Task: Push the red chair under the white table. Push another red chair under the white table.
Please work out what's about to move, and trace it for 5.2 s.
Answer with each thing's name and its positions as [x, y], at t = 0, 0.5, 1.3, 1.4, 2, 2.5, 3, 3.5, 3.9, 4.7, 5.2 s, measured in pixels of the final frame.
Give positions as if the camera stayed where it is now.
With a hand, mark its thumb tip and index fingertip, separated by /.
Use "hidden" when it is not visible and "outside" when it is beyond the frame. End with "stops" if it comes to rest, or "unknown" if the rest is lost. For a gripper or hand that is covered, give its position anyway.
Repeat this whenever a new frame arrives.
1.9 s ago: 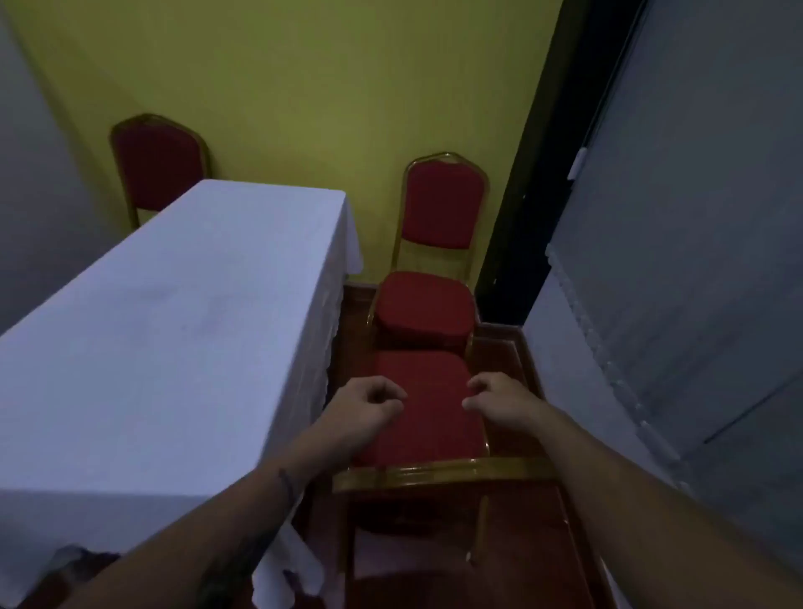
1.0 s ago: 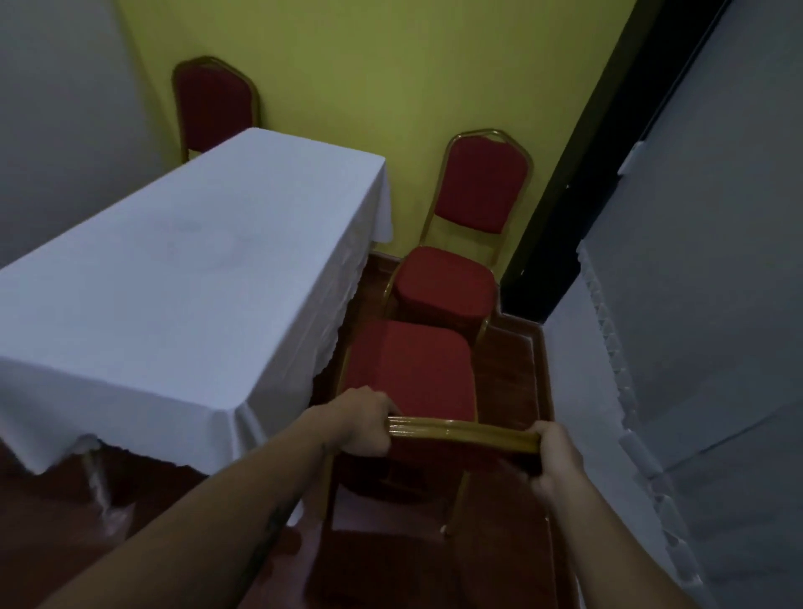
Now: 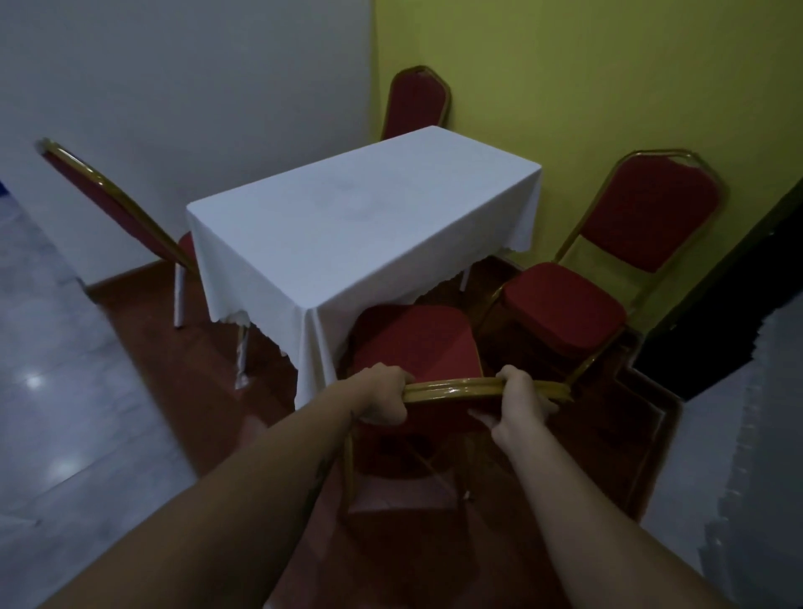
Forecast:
red chair with gold frame: [420, 383] [413, 366] [480, 314] [477, 308] [473, 285] [487, 262] hidden hidden hidden hidden hidden
red chair with gold frame: [596, 276] [596, 276] [596, 276] [596, 276] [596, 276] [596, 276] [596, 276] [596, 276] [612, 259] [603, 282] [591, 285]
left hand: [398, 411]/[420, 391] [397, 393]/[414, 385] [496, 332]/[488, 323] [493, 326]/[484, 315] [459, 298]/[453, 291] [530, 216]/[521, 216] [623, 176]/[623, 175] [683, 154]/[684, 154] [674, 141]/[667, 149] [683, 160]/[642, 161] [702, 154]/[663, 168]
right hand: [493, 376]/[526, 389] [500, 348]/[518, 348] [542, 274]/[535, 277] [537, 267]/[531, 272] [500, 235]/[501, 245] [573, 209]/[577, 219] [679, 189]/[675, 182] [725, 178]/[724, 170] [723, 171]/[724, 166] [691, 181]/[698, 188] [689, 189]/[695, 198]

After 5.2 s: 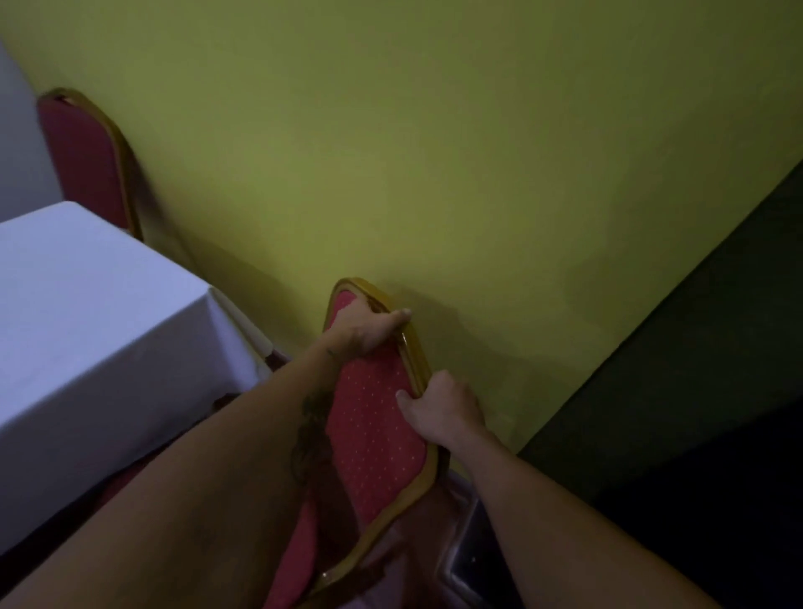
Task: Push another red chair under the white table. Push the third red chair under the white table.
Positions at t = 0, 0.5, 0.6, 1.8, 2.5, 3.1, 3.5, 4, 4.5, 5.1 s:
red chair with gold frame: [364, 458] [291, 499] [287, 499] [244, 509] outside outside outside outside outside outside
left hand: [416, 304]/[373, 312] [399, 572]/[365, 476] [423, 568]/[360, 471] outside/[281, 506] outside outside outside outside outside unknown
right hand: [399, 387]/[425, 396] [394, 444]/[407, 448] [394, 406]/[404, 414] [319, 401]/[324, 401] [144, 510]/[173, 489] outside outside outside outside unknown

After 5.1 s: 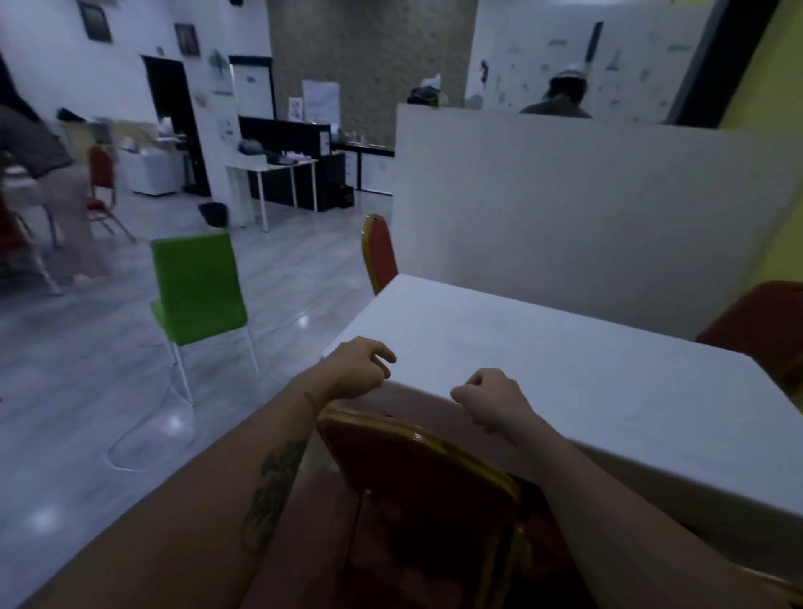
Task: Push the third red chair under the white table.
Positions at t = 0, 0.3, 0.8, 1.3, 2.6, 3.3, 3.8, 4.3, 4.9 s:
red chair with gold frame: [379, 255] [379, 255] [379, 255] [379, 255] [394, 240] [417, 236] [434, 246] [439, 243] [447, 239]
left hand: [371, 379]/[394, 363] [225, 340]/[245, 331] [205, 282]/[221, 279] [259, 214]/[269, 216] [386, 213]/[385, 221] [412, 210]/[414, 221] [435, 227]/[438, 235] [448, 225]/[454, 235] [462, 221]/[468, 233]
right hand: [456, 394]/[463, 400] [326, 338]/[331, 337] [277, 281]/[281, 282] [307, 243]/[311, 241] [369, 230]/[375, 232] [401, 231]/[409, 229] [418, 237]/[422, 237] [420, 236]/[423, 232] [428, 234]/[431, 234]

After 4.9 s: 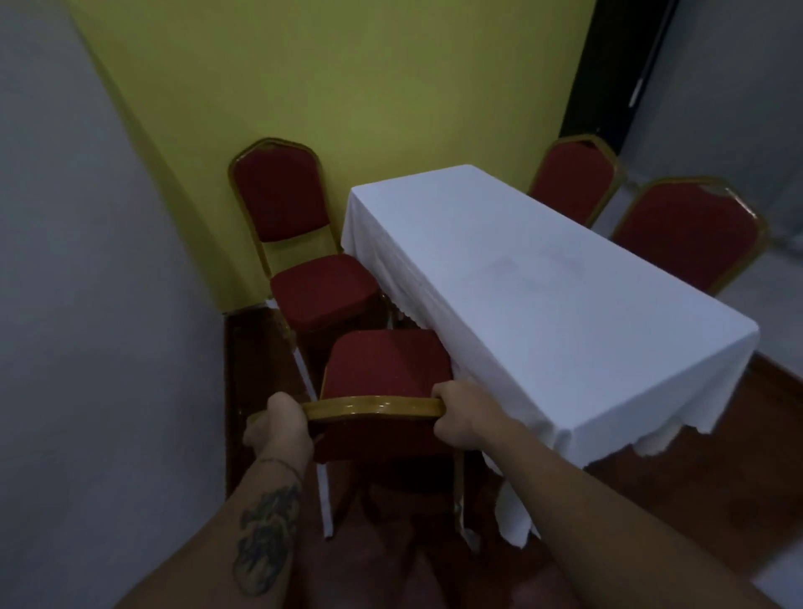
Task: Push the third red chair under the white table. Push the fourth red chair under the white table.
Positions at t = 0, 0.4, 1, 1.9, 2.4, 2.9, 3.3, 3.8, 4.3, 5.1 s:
red chair with gold frame: [383, 408] [368, 422] [358, 425] [367, 390] [380, 367] [382, 356] [344, 277] stops
red chair with gold frame: [307, 257] [307, 257] [307, 257] [307, 257] [307, 257] [307, 257] [307, 257] [307, 257] [307, 257] [299, 231]
left hand: [281, 404]/[273, 412] [243, 390]/[249, 398] [273, 392]/[245, 395] [283, 327]/[286, 330] [313, 286]/[314, 290] [319, 272]/[320, 286] [272, 243]/[281, 253] [212, 197]/[220, 196] [204, 168]/[209, 168] [229, 146]/[228, 149]
right hand: [445, 423]/[437, 418] [383, 470]/[387, 455] [361, 485]/[361, 480] [326, 417]/[341, 412] [341, 372]/[357, 369] [337, 358]/[356, 352] [307, 255]/[325, 240] [288, 218]/[290, 215] [262, 177]/[264, 176] [258, 145]/[269, 151]

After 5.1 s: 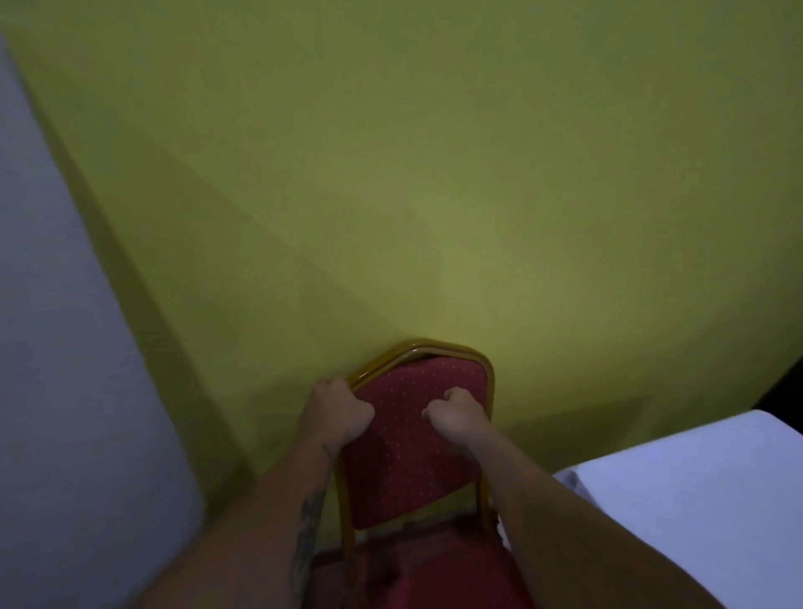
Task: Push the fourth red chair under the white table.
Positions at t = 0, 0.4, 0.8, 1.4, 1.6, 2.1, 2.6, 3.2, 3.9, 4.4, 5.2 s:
red chair with gold frame: [420, 483] [421, 484] [420, 518] [419, 571] [420, 599] outside outside outside outside outside outside
left hand: [360, 406]/[349, 393] [350, 413]/[341, 399] [337, 429]/[334, 425] [333, 562]/[336, 538] outside [380, 575]/[373, 584] outside outside outside outside outside
right hand: [426, 407]/[438, 402] [376, 373]/[400, 383] [359, 367]/[424, 373] [342, 449]/[418, 425] [337, 514]/[420, 467] outside outside outside outside unknown

